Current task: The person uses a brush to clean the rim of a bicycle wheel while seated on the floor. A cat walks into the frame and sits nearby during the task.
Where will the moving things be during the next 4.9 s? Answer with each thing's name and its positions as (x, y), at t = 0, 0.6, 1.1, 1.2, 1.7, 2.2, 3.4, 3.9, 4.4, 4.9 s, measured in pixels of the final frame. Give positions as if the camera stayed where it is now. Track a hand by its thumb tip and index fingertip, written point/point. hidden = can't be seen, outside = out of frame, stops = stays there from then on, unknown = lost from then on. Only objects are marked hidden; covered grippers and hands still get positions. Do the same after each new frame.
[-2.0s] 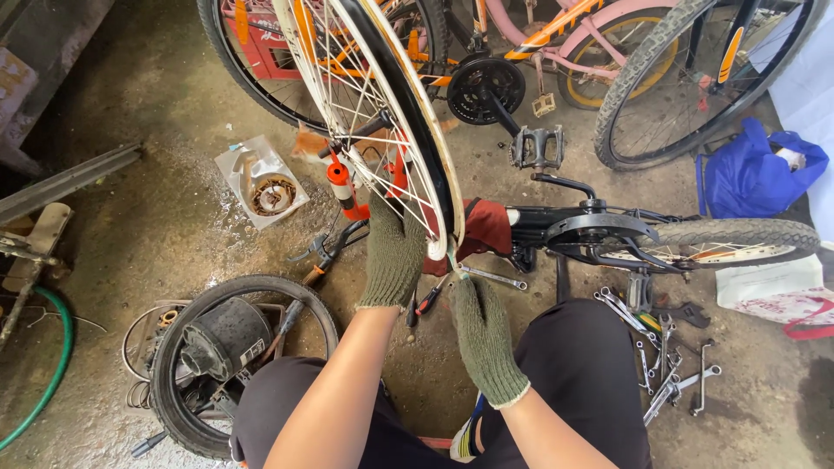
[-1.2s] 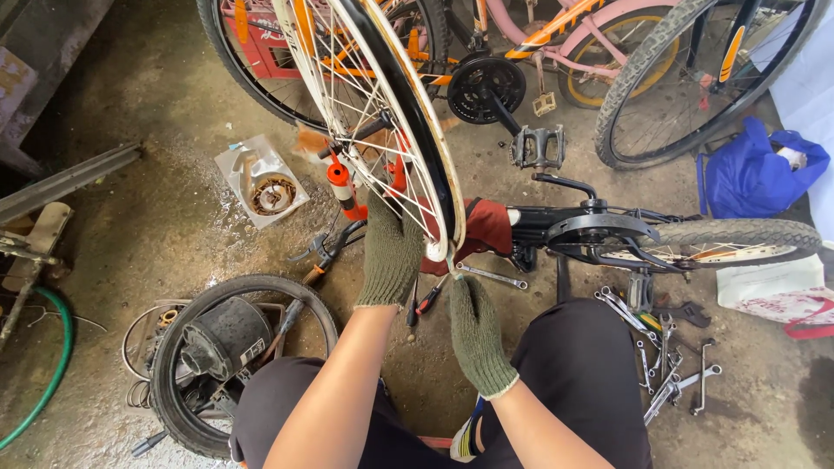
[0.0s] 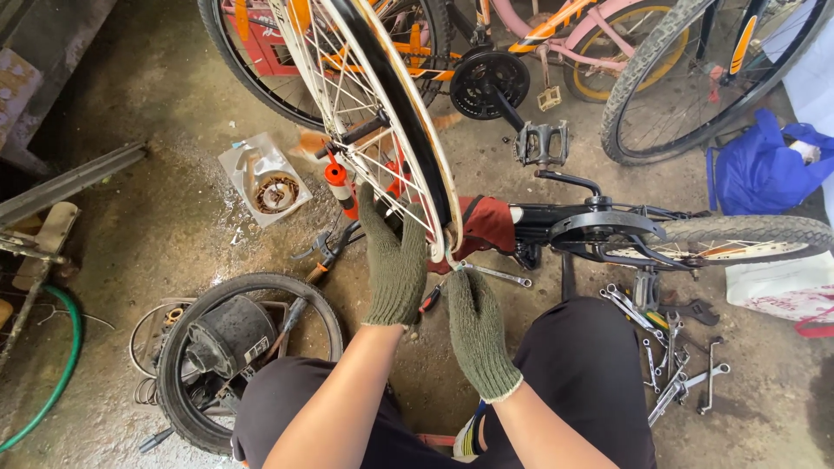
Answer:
white and teal toothbrush: (456, 266) (457, 270) (457, 249) (459, 257) (463, 267) (457, 260) (456, 236) (459, 258) (460, 273) (459, 244)
left hand: (414, 204)/(360, 183) (415, 206)/(361, 175) (414, 203)/(365, 168) (413, 201)/(360, 166) (413, 198)/(363, 163) (411, 200)/(373, 165) (403, 220)/(371, 187) (397, 207)/(377, 178) (391, 199)/(377, 172) (394, 200)/(378, 175)
right hand: (456, 295)/(445, 277) (456, 287)/(446, 294) (461, 275)/(450, 271) (463, 286)/(455, 274) (465, 287)/(452, 288) (464, 283)/(454, 280) (480, 274)/(461, 258) (466, 283)/(455, 277) (465, 296)/(456, 291) (468, 275)/(458, 264)

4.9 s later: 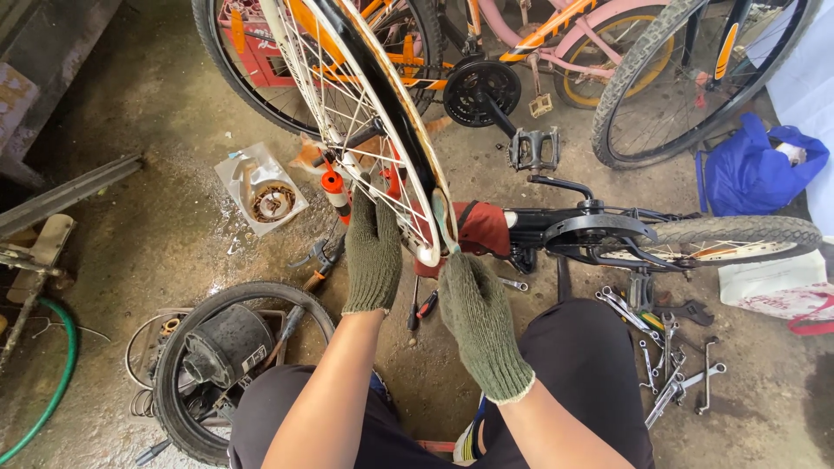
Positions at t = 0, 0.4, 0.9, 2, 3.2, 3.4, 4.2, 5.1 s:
white and teal toothbrush: (452, 246) (456, 261) (456, 268) (462, 268) (455, 263) (453, 280) (454, 269) (444, 295)
left hand: (387, 203)/(371, 179) (384, 204)/(367, 177) (384, 204)/(368, 175) (382, 202)/(370, 175) (409, 215)/(390, 197) (405, 212)/(390, 195) (404, 209)/(391, 189) (404, 210)/(391, 188)
right hand: (462, 276)/(452, 266) (458, 286)/(447, 282) (458, 289)/(447, 287) (463, 287)/(450, 290) (457, 283)/(448, 291) (458, 298)/(448, 310) (457, 291)/(447, 289) (447, 302)/(439, 338)

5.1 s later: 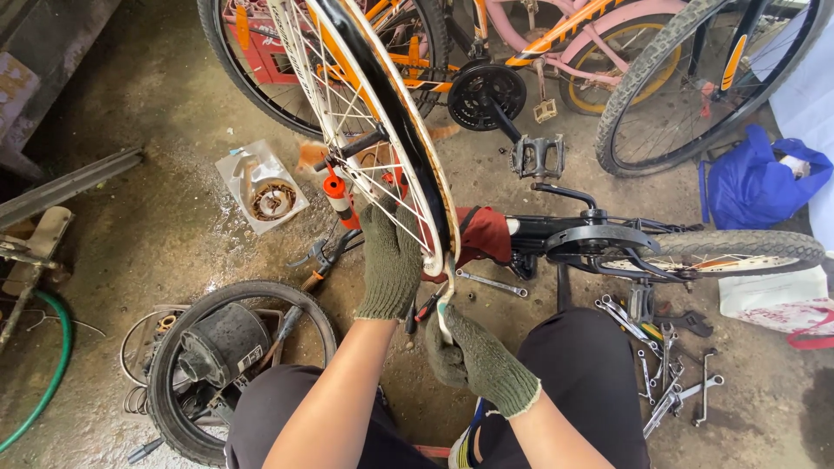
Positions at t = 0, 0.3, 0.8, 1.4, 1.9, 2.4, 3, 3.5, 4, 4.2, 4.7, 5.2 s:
white and teal toothbrush: (444, 301) (447, 300) (442, 295) (431, 272) (442, 294) (430, 264) (448, 300) (448, 268) (452, 290) (451, 294) (442, 256) (446, 285)
right hand: (447, 308)/(439, 344) (451, 311)/(444, 338) (442, 307)/(434, 333) (434, 283)/(422, 318) (451, 307)/(436, 332) (432, 277)/(416, 314) (453, 315)/(445, 342) (456, 291)/(447, 286) (456, 310)/(451, 312) (454, 310)/(447, 330) (450, 278)/(437, 277) (469, 299)/(456, 293)

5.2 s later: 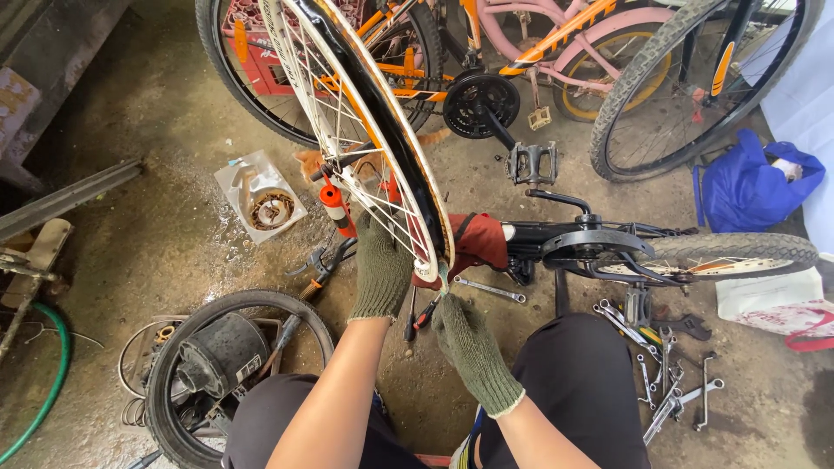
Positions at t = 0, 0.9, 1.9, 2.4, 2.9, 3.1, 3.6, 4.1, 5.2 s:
white and teal toothbrush: (444, 289) (444, 287) (445, 278) (444, 293) (439, 260) (445, 280) (448, 296) (442, 263) (446, 283)
right hand: (468, 303)/(455, 298) (446, 301)/(441, 329) (448, 295)/(439, 310) (447, 315)/(441, 337) (446, 278)/(436, 313) (447, 292)/(438, 322) (454, 314)/(447, 325) (447, 289)/(436, 309) (448, 298)/(442, 320)

